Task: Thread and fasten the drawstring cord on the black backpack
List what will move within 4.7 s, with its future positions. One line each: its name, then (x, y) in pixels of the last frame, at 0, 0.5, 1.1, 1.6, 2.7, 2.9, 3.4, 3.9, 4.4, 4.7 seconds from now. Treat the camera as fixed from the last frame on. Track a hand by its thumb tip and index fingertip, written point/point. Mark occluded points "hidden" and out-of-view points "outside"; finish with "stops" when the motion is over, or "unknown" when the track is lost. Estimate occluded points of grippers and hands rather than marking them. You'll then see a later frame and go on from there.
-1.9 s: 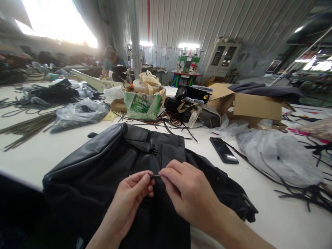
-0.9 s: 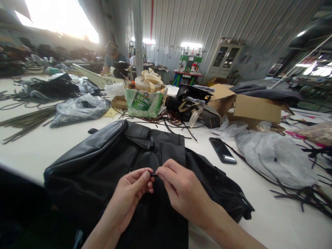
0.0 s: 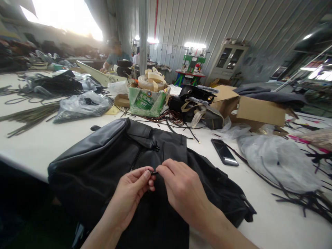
black drawstring cord: (155, 173) (154, 172) (144, 168) (143, 166) (142, 168) (140, 167) (138, 167) stops
thin metal pin: hidden (156, 172) (152, 160) (147, 165) (147, 164) (142, 164) hidden hidden hidden hidden
left hand: (153, 171)/(155, 170) (152, 169)/(154, 169) (140, 165)/(141, 163) (140, 164)/(140, 161) (137, 165)/(140, 162) (135, 166)/(139, 162) (133, 166)/(136, 162) stops
right hand: (163, 174)/(156, 177) (163, 169)/(158, 174) (158, 161)/(154, 163) (148, 167)/(147, 166) (153, 164)/(148, 163) (152, 164)/(145, 165) (148, 171)/(139, 168) (147, 168)/(139, 167) stops

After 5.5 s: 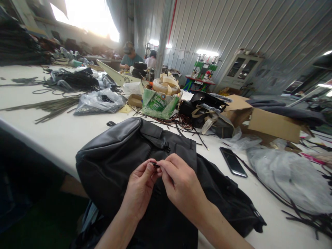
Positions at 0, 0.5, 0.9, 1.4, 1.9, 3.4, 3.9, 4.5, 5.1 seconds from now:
black drawstring cord: (156, 166) (157, 167) (157, 168) (159, 168) (160, 173) (168, 177) (167, 177) (165, 174) (163, 173)
left hand: (154, 164)/(155, 161) (156, 165)/(157, 163) (154, 165)/(158, 163) (158, 167)/(158, 166) (161, 170)/(162, 167) (168, 176)/(171, 171) (167, 175)/(171, 181) (168, 176)/(172, 187) (168, 175)/(173, 183)
right hand: (164, 168)/(155, 169) (165, 171)/(157, 174) (164, 171)/(156, 171) (167, 172)/(161, 165) (168, 175)/(161, 173) (173, 180)/(170, 171) (174, 183)/(168, 175) (172, 186)/(162, 180) (172, 183)/(162, 179)

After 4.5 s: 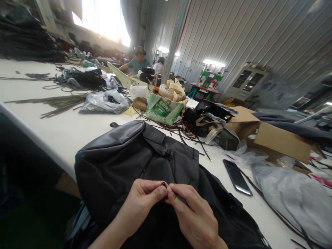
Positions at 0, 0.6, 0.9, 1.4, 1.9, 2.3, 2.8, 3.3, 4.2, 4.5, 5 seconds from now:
black drawstring cord: (165, 185) (163, 184) (164, 185) (168, 187) (169, 187) (166, 187) (162, 189) (163, 191) (167, 191) (165, 189) (171, 196)
left hand: (169, 188)/(172, 201) (168, 187)/(173, 196) (166, 186)/(167, 179) (168, 190)/(173, 183) (162, 187)/(167, 186) (157, 186)/(166, 185) (154, 187)/(159, 192) (155, 191)/(158, 197) (151, 188)/(151, 190) (151, 187)/(148, 187) (158, 191)/(162, 199)
right hand: (172, 198)/(163, 192) (172, 196)/(163, 191) (174, 196)/(172, 192) (176, 193)/(169, 191) (179, 192)/(173, 188) (176, 190)/(170, 188) (173, 191)/(167, 192) (174, 191)/(173, 199) (221, 173)/(219, 176) (221, 173)/(219, 176) (178, 209)/(170, 181)

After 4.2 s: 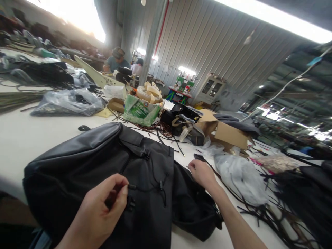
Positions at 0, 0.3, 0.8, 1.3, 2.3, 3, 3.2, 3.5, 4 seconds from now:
black drawstring cord: (143, 189) (140, 186) (145, 192) (133, 190) (134, 190) (137, 187) stops
left hand: (127, 189)/(127, 192) (126, 187)/(124, 188) (133, 190)/(136, 196) (120, 191)/(124, 182) (122, 194)/(121, 189) (118, 188)/(111, 186) (120, 187)/(114, 187) (120, 186)/(114, 183) (121, 188)/(116, 183)
right hand: (192, 166)/(190, 168) (192, 166)/(190, 168) (151, 201)/(144, 178) (139, 195)/(133, 190) (147, 191)/(139, 189) (173, 174)/(167, 171) (169, 176)/(164, 173) (157, 187)/(152, 181) (150, 189)/(146, 186)

